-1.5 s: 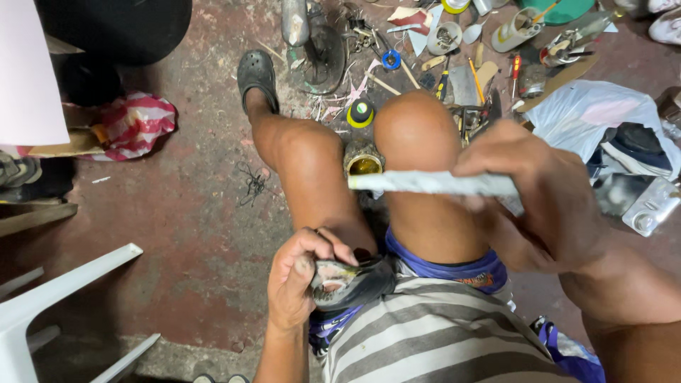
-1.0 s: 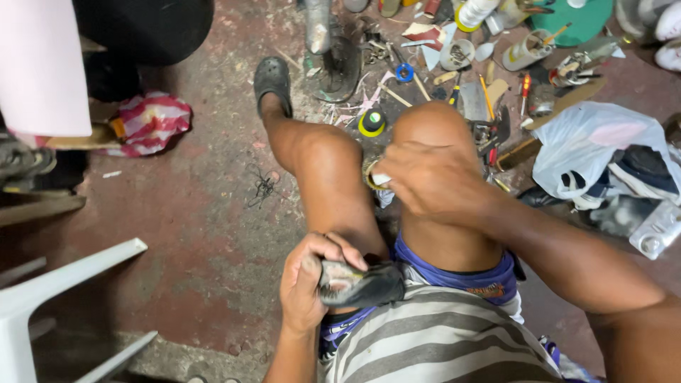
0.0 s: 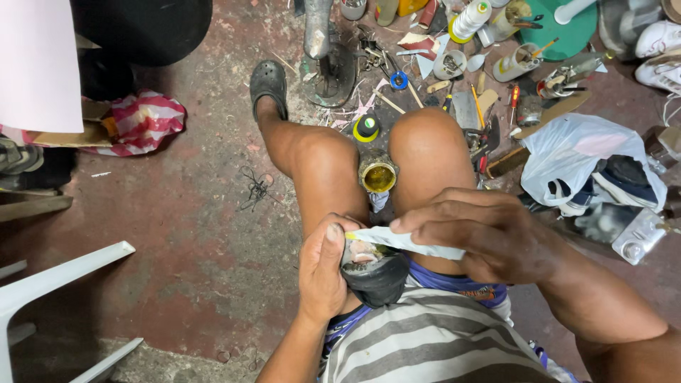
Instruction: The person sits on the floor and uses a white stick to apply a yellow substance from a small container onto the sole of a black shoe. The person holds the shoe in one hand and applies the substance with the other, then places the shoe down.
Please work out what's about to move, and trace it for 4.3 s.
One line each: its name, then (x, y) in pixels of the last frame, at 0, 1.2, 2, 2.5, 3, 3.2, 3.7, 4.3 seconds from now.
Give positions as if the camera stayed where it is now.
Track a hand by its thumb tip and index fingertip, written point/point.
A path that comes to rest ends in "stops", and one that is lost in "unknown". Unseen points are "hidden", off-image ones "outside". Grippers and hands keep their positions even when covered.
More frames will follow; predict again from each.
black shoe: (373, 270) (377, 278) (373, 286) (370, 288) (371, 283) (377, 285) (373, 294) (378, 289)
white applicator stick: (405, 242) (407, 258) (403, 247) (397, 190) (431, 167) (507, 230) (376, 278) (392, 272)
left hand: (330, 228)/(360, 238) (351, 237)/(375, 249) (354, 238)/(380, 252) (331, 255)/(358, 266) (341, 249)/(365, 261) (362, 245)/(382, 257) (378, 245)/(390, 257) (370, 242)/(389, 259)
right hand: (463, 240)/(423, 232) (451, 270)/(448, 257) (423, 262)/(407, 254) (406, 207)/(403, 185) (453, 179)/(441, 155) (538, 221)/(513, 194) (421, 292)/(381, 286) (445, 265)/(405, 272)

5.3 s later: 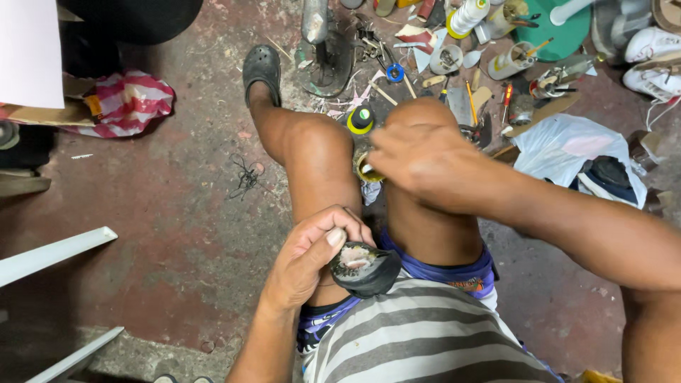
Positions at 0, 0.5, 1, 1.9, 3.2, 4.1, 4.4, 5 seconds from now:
black shoe: (365, 269) (372, 271) (381, 273) (371, 268) (365, 269) (368, 271) (361, 274) (367, 282)
white applicator stick: (368, 168) (454, 247) (475, 270) (467, 208) (414, 264) (414, 262) (412, 257) (438, 252)
left hand: (338, 232)/(356, 243) (347, 241)/(363, 250) (349, 256)/(363, 259) (336, 243)/(353, 251) (341, 244)/(358, 249) (341, 245)/(356, 252) (332, 247)/(347, 254) (331, 261)/(349, 265)
right hand: (399, 173)/(386, 162) (486, 257)/(476, 224) (507, 285)/(484, 251) (493, 229)/(500, 190) (448, 263)/(439, 243) (448, 261)/(426, 243) (452, 254)/(432, 240) (454, 251)/(460, 234)

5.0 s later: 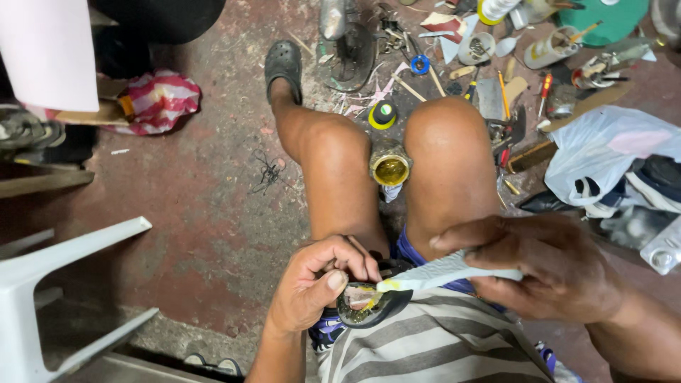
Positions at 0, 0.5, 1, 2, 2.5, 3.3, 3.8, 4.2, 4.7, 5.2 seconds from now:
black shoe: (373, 297) (375, 294) (375, 292) (378, 294) (388, 309) (384, 307) (386, 303) (390, 302) (387, 299) (385, 297)
white applicator stick: (449, 271) (405, 277) (410, 285) (442, 264) (414, 166) (482, 304) (458, 299) (443, 293) (451, 317) (449, 319)
left hand: (336, 276)/(357, 276) (339, 269)/(358, 270) (342, 267)/(361, 268) (341, 270)/(357, 271) (351, 298)/(364, 296) (350, 292)/(363, 294) (348, 289)/(362, 291) (352, 291)/(364, 292) (354, 285)/(366, 288) (348, 281)/(363, 283)
right hand: (468, 270)/(474, 255) (442, 285)/(412, 268) (454, 292)/(420, 278) (472, 274)/(448, 256) (424, 194)/(414, 175) (509, 317)/(489, 290) (478, 309)/(452, 287) (477, 307)/(452, 287) (479, 326)/(460, 307) (500, 325)/(479, 305)

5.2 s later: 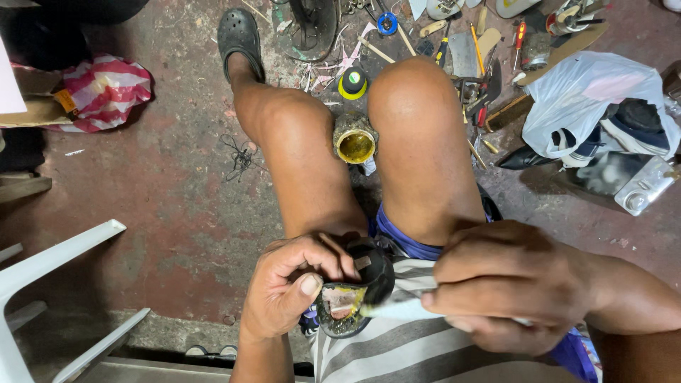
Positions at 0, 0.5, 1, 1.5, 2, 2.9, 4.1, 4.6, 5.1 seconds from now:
black shoe: (354, 289) (356, 295) (361, 302) (375, 299) (376, 297) (357, 282) (350, 272) (353, 273) (376, 283)
white applicator stick: (417, 310) (366, 169) (473, 160) (441, 260) (423, 276) (450, 276) (425, 228) (394, 232) (428, 167)
left hand: (312, 279)/(333, 276) (312, 284)/(330, 279) (346, 271)/(358, 270) (375, 260)/(374, 271) (368, 258)/(363, 268) (348, 246)/(347, 262) (327, 231)/(350, 234) (319, 224)/(353, 234) (295, 269)/(382, 239)
right hand: (469, 311)/(447, 293) (370, 175)/(361, 153) (467, 189)/(456, 158) (430, 298)/(407, 279) (452, 314)/(414, 305) (491, 315)/(460, 300) (436, 273)/(429, 264) (436, 293)/(429, 275) (455, 220)/(450, 210)

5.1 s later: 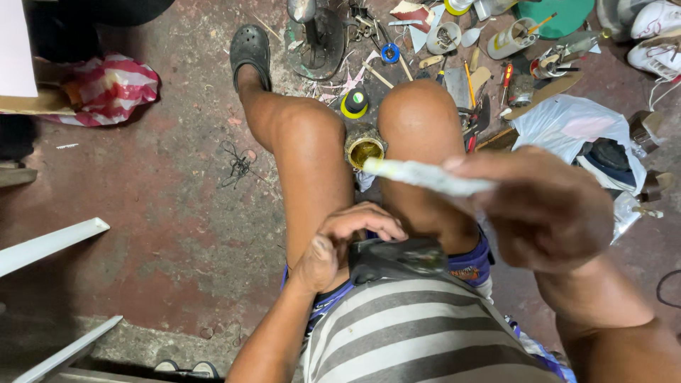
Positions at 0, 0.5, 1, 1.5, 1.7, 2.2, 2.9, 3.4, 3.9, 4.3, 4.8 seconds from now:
black shoe: (396, 262) (432, 247) (184, 205) (225, 229) (230, 232) (225, 205) stops
white applicator stick: (430, 178) (494, 124) (513, 111) (537, 145) (530, 190) (504, 220) (540, 223) stops
small jar of yellow glue: (365, 150) (365, 150) (365, 150) (365, 150) (365, 150) (365, 150) (314, 87) (334, 74) (389, 102) (399, 102) (380, 110)
left hand: (317, 247)/(393, 233) (406, 265)/(409, 229) (172, 217)/(170, 206) (209, 220)/(214, 228) (209, 219)/(220, 223) (324, 173)/(294, 98) (361, 107)/(333, 65) (375, 82)/(341, 35) (408, 91)/(394, 35) (405, 67)/(391, 17) (388, 69)/(367, 27)
right hand: (474, 203)/(471, 192) (524, 135)/(532, 112) (509, 132)/(514, 117) (519, 157)/(521, 143) (514, 175)/(511, 168) (506, 212)/(503, 206) (580, 230)/(582, 233) (504, 177)/(496, 173) (477, 98)/(474, 88) (407, 40)/(408, 9) (412, 18)/outside

